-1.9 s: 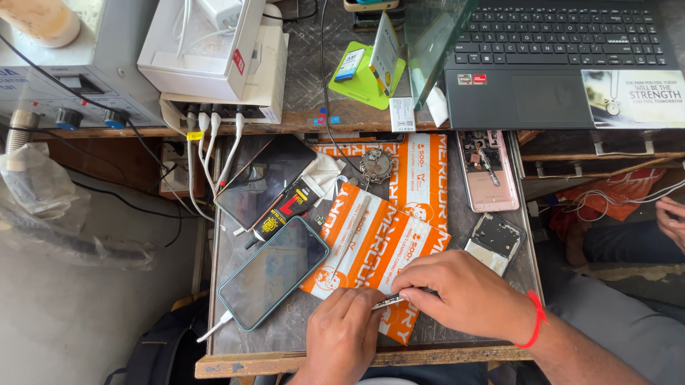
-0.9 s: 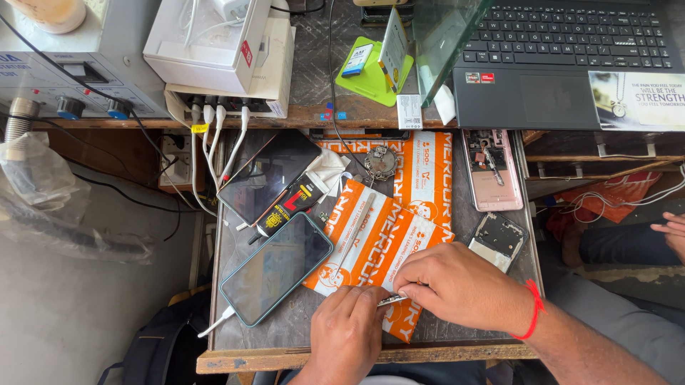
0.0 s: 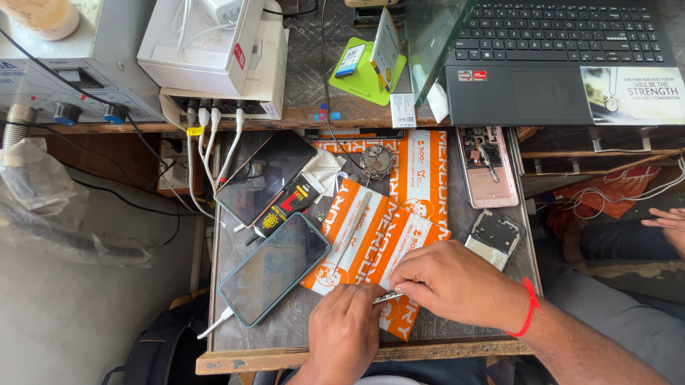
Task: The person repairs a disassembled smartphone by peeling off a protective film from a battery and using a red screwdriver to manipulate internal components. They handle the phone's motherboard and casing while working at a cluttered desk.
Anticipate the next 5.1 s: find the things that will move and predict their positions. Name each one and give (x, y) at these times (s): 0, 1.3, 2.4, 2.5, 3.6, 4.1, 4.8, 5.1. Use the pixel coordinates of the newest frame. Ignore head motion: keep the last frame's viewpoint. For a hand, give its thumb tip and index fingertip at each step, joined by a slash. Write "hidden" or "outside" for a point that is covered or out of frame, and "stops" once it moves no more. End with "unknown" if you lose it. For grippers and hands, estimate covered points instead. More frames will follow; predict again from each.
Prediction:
opened smartphone with exposed black battery: (389, 296) (380, 298) (387, 306) (389, 308) (409, 267) (399, 291) (557, 296) (568, 297)
left hand: (379, 306)/(380, 291) (365, 299)/(366, 286) (374, 299)/(369, 292) (377, 303)/(372, 294) (375, 309)/(346, 261) (388, 297)/(380, 255) (474, 232)/(480, 227) (479, 229)/(481, 226)
right hand: (400, 289)/(396, 286) (428, 302)/(419, 302) (422, 307)/(415, 306) (422, 307)/(415, 306) (453, 299)/(454, 278) (440, 342)/(440, 276) (567, 301)/(564, 274) (581, 303)/(578, 278)

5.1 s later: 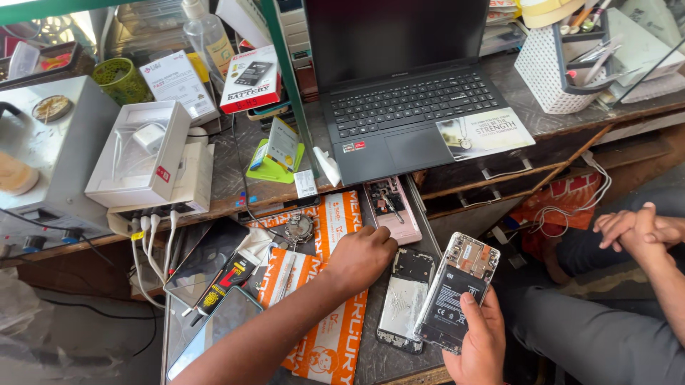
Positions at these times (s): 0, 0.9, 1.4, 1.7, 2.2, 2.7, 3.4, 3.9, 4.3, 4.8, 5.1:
opened smartphone with exposed black battery: (457, 292) (421, 297) (412, 297) (396, 301) (362, 341) (362, 348) (362, 352) stops
pink phone casing: (392, 212) (346, 299) stops
small narrow metal phone bracket: (394, 207) (342, 312) (340, 301) (325, 296) (323, 289) (332, 290) (347, 303) (349, 303) (349, 304) (351, 305) (352, 308)
left hand: (381, 255)/(383, 252) (314, 371)/(308, 364) (331, 327)/(330, 323) (319, 310)/(308, 315) (316, 309)/(318, 295) (316, 312)/(323, 296) (323, 310)/(329, 307) (323, 311)/(335, 312) (327, 312)/(331, 312) (326, 314)/(335, 314) (329, 319)/(331, 317)
right hand: (466, 295)/(462, 274) (428, 296)/(422, 273) (418, 296)/(413, 269) (401, 300)/(395, 272) (368, 330)/(366, 295) (370, 329)/(368, 301) (372, 337)/(365, 308) (379, 336)/(370, 309) (375, 339)/(365, 310) (376, 340)/(368, 309) (375, 344)/(367, 313)

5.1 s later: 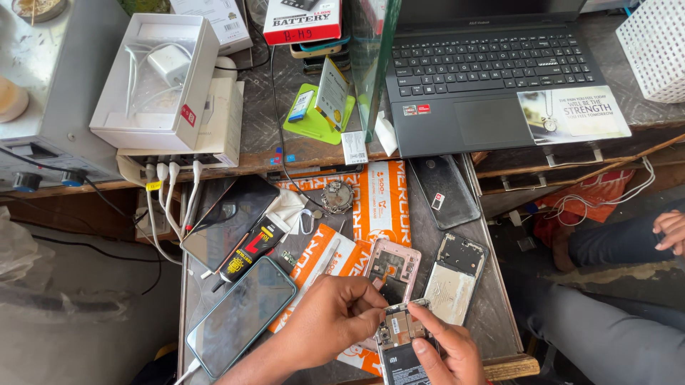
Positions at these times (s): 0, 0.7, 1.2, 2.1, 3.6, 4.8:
opened smartphone with exposed black battery: (407, 349) (401, 355) (433, 318) (400, 325) hidden (443, 323)
red screwdriver: hidden hidden hidden hidden (671, 94) (359, 274)
small narrow metal phone bracket: (404, 306) (403, 312) (431, 275) hidden hidden (443, 274)
left hand: (380, 318)/(382, 314) (387, 322)/(377, 323) (273, 290)/(264, 282) (372, 270)/(364, 260) outside/(663, 71) (376, 278)/(355, 273)
right hand: (417, 341)/(411, 306) (414, 347)/(405, 320) (442, 312)/(440, 279) (413, 333)/(401, 297) (544, 282)/(540, 251) (447, 311)/(447, 278)

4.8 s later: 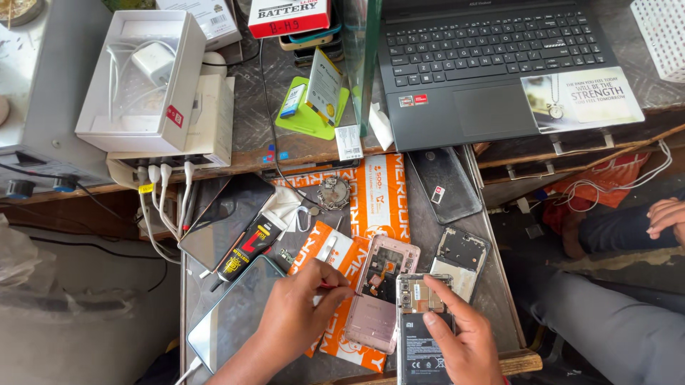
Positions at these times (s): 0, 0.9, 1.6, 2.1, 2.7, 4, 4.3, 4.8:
opened smartphone with exposed black battery: (424, 329) (403, 339) (400, 340) (396, 343) stops
red screwdriver: (330, 287) (343, 321) (335, 334) (329, 319) (336, 321) hidden hidden hidden
small narrow metal phone bracket: (422, 278) (393, 288) (391, 289) (387, 291) (386, 293) hidden hidden hidden
left hand: (347, 290)/(325, 286) (344, 329)/(324, 316) (346, 342)/(315, 330) (339, 327)/(309, 327) (345, 328)/(321, 329) (351, 339)/(382, 313) (347, 335)/(375, 310) (349, 341)/(379, 316)
right hand: (427, 317)/(426, 282) (391, 338)/(392, 330) (388, 342)/(388, 311) (386, 343)/(389, 287) (385, 347)/(386, 291) (383, 346)/(381, 288) stops

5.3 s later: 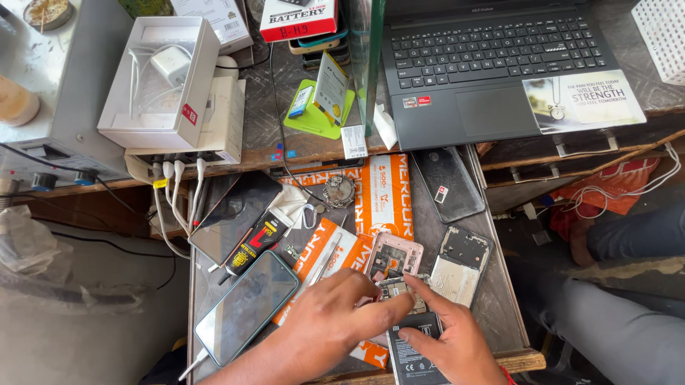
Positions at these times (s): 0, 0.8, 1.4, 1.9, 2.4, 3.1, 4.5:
opened smartphone with exposed black battery: (415, 334) (419, 331) (427, 325) (421, 331) (421, 332) (428, 330) (419, 334)
red screwdriver: hidden (357, 281) (357, 278) (371, 296) (381, 320) (384, 321) hidden
left hand: (373, 324)/(410, 302) (358, 293)/(372, 255) (365, 287)/(364, 255) (379, 309)/(375, 275) (389, 332)/(383, 306) (404, 340)/(377, 314) (416, 320)/(436, 295)
right hand: (404, 336)/(405, 276) (412, 330)/(416, 276) (417, 320)/(417, 306) (408, 330)/(410, 319) (408, 329)/(410, 321) (418, 328)/(420, 318) (405, 330)/(403, 306)

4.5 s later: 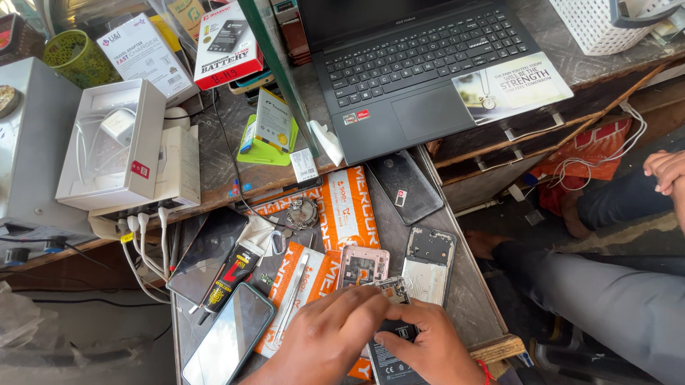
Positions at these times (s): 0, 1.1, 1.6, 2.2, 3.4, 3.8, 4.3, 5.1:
opened smartphone with exposed black battery: (394, 338) (391, 343) (393, 346) (416, 324) (407, 323) (401, 329) (402, 328) (401, 338)
red screwdriver: hidden hidden hidden (325, 296) (329, 301) (340, 308) (355, 331) hidden
small narrow metal phone bracket: hidden hidden hidden (414, 263) (405, 266) (394, 274) (395, 274) hidden
left hand: (371, 326)/(381, 299) (375, 349)/(401, 294) (370, 340)/(403, 305) (330, 298)/(327, 272) (340, 309)/(328, 283) (351, 319)/(336, 289) (365, 340)/(346, 322) (404, 303)/(399, 281)
right hand: (380, 337)/(375, 313) (378, 343)/(373, 323) (382, 345)/(379, 321) (408, 320)/(417, 272) (399, 320)/(399, 308) (388, 334)/(390, 318) (390, 332)/(390, 320) (383, 335)/(383, 315)

